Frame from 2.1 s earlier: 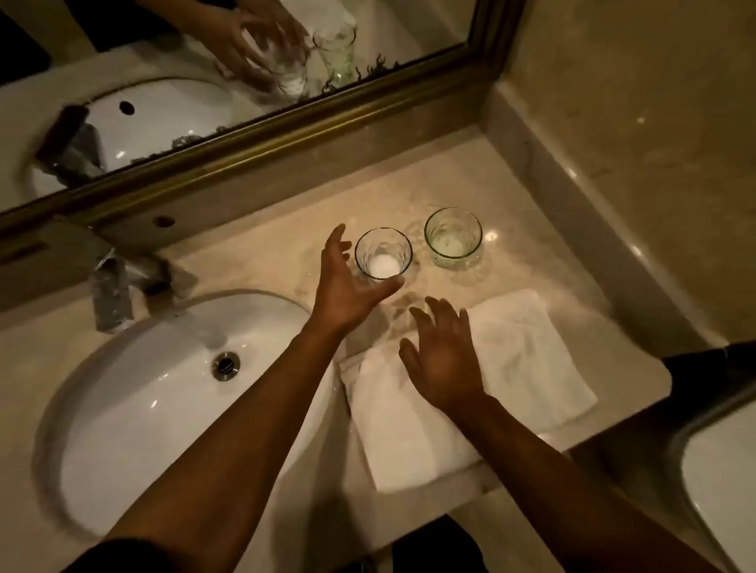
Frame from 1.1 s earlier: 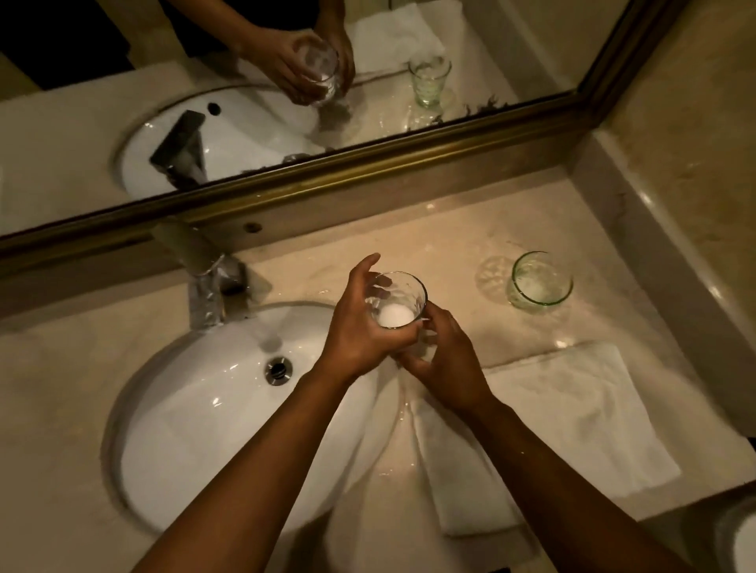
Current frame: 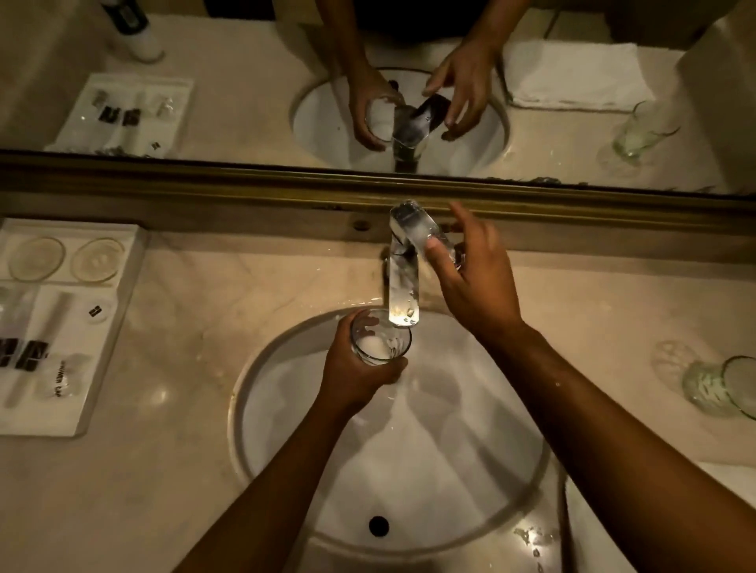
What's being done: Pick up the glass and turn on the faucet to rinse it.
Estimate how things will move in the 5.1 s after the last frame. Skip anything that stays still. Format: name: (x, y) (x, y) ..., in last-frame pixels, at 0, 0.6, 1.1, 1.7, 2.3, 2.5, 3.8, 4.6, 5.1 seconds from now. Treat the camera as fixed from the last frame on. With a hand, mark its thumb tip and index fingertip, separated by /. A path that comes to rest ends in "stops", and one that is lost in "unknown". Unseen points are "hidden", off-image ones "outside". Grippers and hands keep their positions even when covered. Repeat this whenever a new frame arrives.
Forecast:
clear drinking glass: (379, 338) (389, 331) (389, 333) (390, 350) (386, 342) (391, 345) (385, 341) (389, 344) (387, 349)
chrome faucet lever handle: (423, 230) (412, 223) (413, 215) (426, 227) stops
left hand: (406, 366)/(373, 314) (409, 360)/(379, 304) (410, 365)/(383, 308) (399, 381)/(396, 317) (374, 333)/(393, 332) (379, 331)/(394, 337) (376, 323)/(397, 329) (392, 333)/(388, 326) (389, 334)/(392, 356)
right hand: (427, 239)/(447, 204) (404, 241)/(411, 189) (413, 216)/(417, 199) (415, 380)/(391, 365) (364, 363)/(377, 370) (367, 370)/(373, 370) (381, 336)/(382, 355) (406, 330)/(388, 337) (371, 379)/(370, 369)

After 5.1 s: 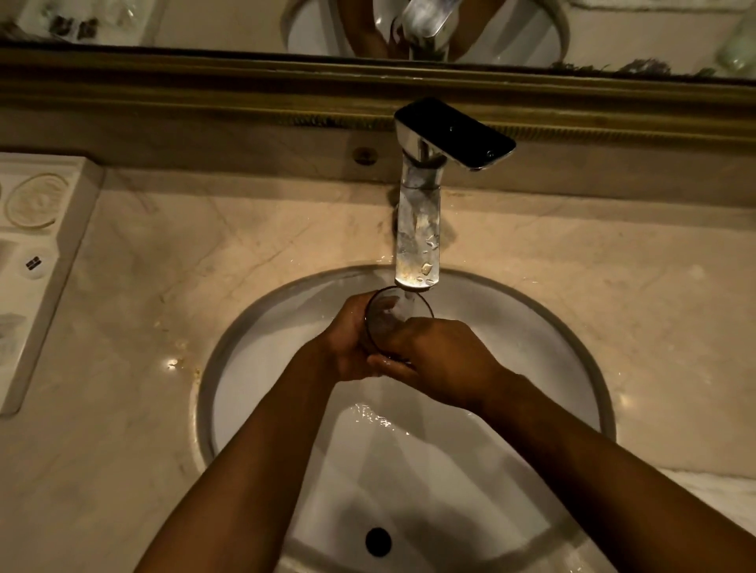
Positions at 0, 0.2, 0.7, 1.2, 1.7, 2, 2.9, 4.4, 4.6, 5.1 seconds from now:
left hand: (398, 300)/(402, 329) (385, 286)/(401, 312) (393, 297)/(406, 328) (389, 291)/(408, 300) (392, 302)/(401, 329) (395, 284)/(417, 304) (379, 294)/(402, 312) (395, 308)/(412, 338) (392, 289)/(419, 309) (399, 312)/(401, 306)
right hand: (371, 358)/(371, 345) (378, 347)/(375, 335) (374, 353)/(375, 345) (391, 292)/(389, 330) (379, 354)/(382, 339) (383, 321)/(388, 324) (372, 345)/(376, 339) (402, 370)/(392, 350) (395, 352)/(399, 336) (423, 292)/(404, 319)

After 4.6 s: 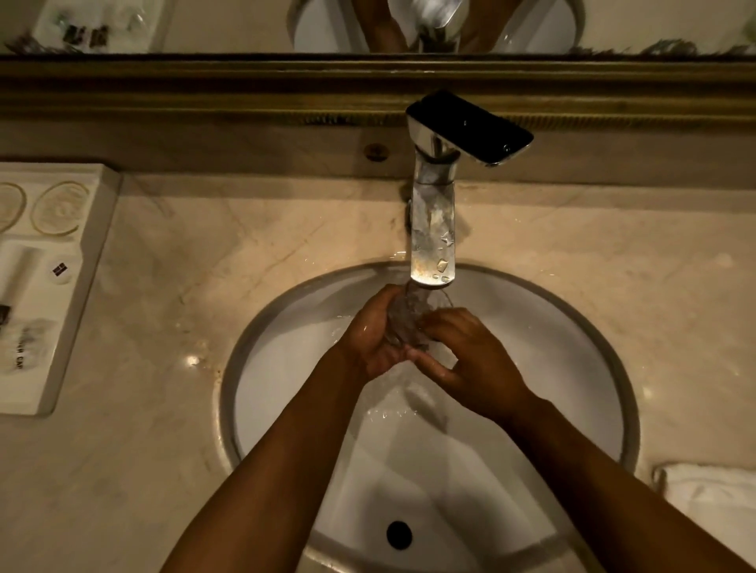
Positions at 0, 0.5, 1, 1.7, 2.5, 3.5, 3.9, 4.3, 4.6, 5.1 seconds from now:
clear drinking glass: (413, 317) (416, 324) (422, 324) (403, 315) (408, 320) (406, 329) (421, 324) (408, 336) (426, 326) (413, 320)
left hand: (406, 285)/(434, 305) (414, 309)/(416, 302) (427, 292)/(436, 305) (387, 282)/(398, 283) (402, 271)/(421, 279) (414, 295)/(425, 309) (403, 292)/(416, 300) (410, 306)/(429, 317) (415, 287)/(424, 303) (412, 304)/(429, 321)
right hand: (411, 348)/(415, 332) (438, 287)/(419, 315) (451, 292)/(426, 302) (412, 294)/(416, 280) (421, 282)/(418, 277) (414, 301)/(411, 325) (428, 290)/(410, 310) (426, 308)/(411, 319) (429, 291)/(417, 318) (397, 319)/(388, 331)

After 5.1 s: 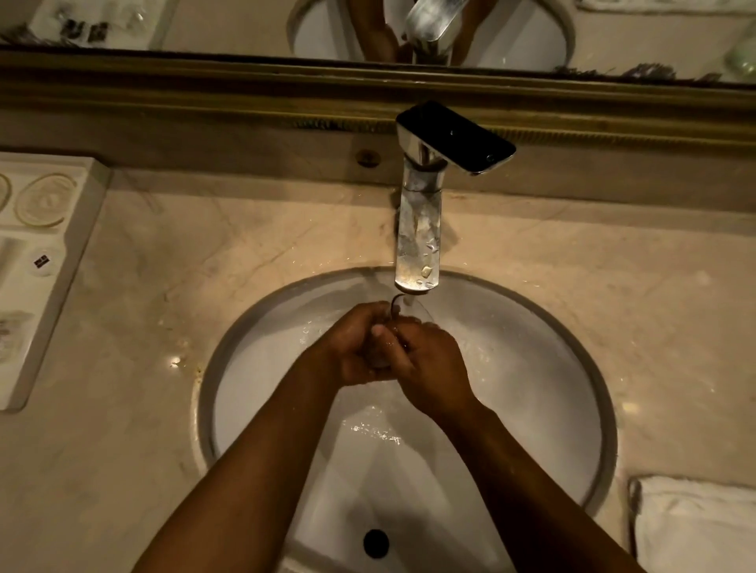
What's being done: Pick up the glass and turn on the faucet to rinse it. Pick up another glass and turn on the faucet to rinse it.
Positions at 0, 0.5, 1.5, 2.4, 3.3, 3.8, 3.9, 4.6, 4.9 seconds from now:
clear drinking glass: (398, 325) (396, 335) (398, 317) (382, 379) (392, 393) (533, 396) (583, 397) (676, 359) (685, 366)
left hand: (399, 309)/(414, 327) (392, 302)/(402, 299) (380, 293)/(412, 298) (355, 350)/(392, 367) (415, 406)/(382, 362) (628, 503)/(558, 363) (687, 508)/(612, 364) outside/(727, 333) outside/(731, 340)
right hand: (381, 323)/(373, 335) (404, 297)/(389, 306) (433, 314)/(430, 292) (376, 375)/(388, 353) (412, 405)/(403, 364) (542, 464)/(588, 375) (604, 468)/(656, 383) outside outside

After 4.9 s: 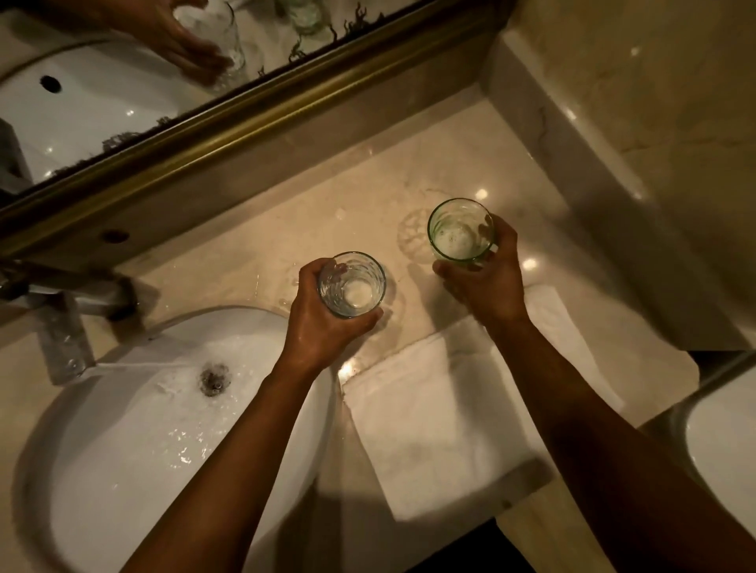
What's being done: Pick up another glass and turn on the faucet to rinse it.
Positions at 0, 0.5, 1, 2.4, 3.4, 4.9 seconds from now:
green-tinted drinking glass: (461, 233) (457, 241) (366, 373) (185, 373) (170, 369) (165, 367)
left hand: (383, 315)/(334, 265) (379, 326)/(319, 262) (292, 374)/(310, 364) (150, 360)/(165, 358) (136, 361)/(159, 355) (132, 355)/(164, 356)
right hand: (430, 270)/(480, 219) (433, 282)/(478, 225) (339, 433)/(368, 354) (157, 424)/(135, 403) (137, 409)/(130, 408) (107, 407)/(135, 404)

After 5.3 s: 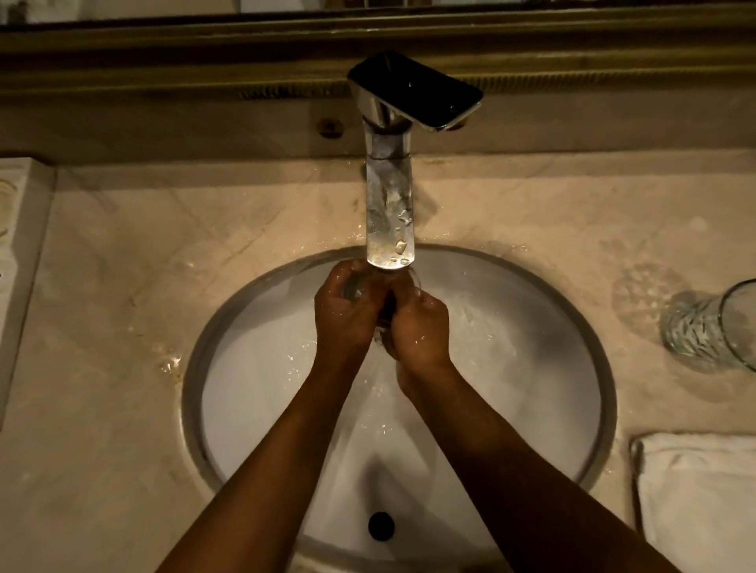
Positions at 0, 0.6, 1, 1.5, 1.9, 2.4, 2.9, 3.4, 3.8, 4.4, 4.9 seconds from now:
green-tinted drinking glass: (384, 298) (366, 293) (367, 294) (387, 289) (381, 300) (374, 293) (376, 293) (364, 301) (373, 308) (385, 315) (386, 321)
left hand: (384, 272)/(380, 267) (364, 270)/(378, 271) (365, 266)/(384, 300) (369, 275)/(379, 285) (367, 282)/(378, 318) (364, 280)/(376, 286) (359, 282)/(378, 295) (360, 288)/(382, 308) (361, 287)/(379, 304) (366, 286)/(402, 297) (351, 269)/(389, 306)
right hand: (397, 268)/(376, 289) (355, 291)/(351, 300) (353, 337)/(353, 322) (360, 286)/(355, 310) (358, 325)/(364, 324) (360, 281)/(355, 312) (349, 332)/(344, 313) (351, 344)/(349, 331) (354, 349)/(345, 332) (406, 309)/(396, 299) (405, 278)/(384, 291)

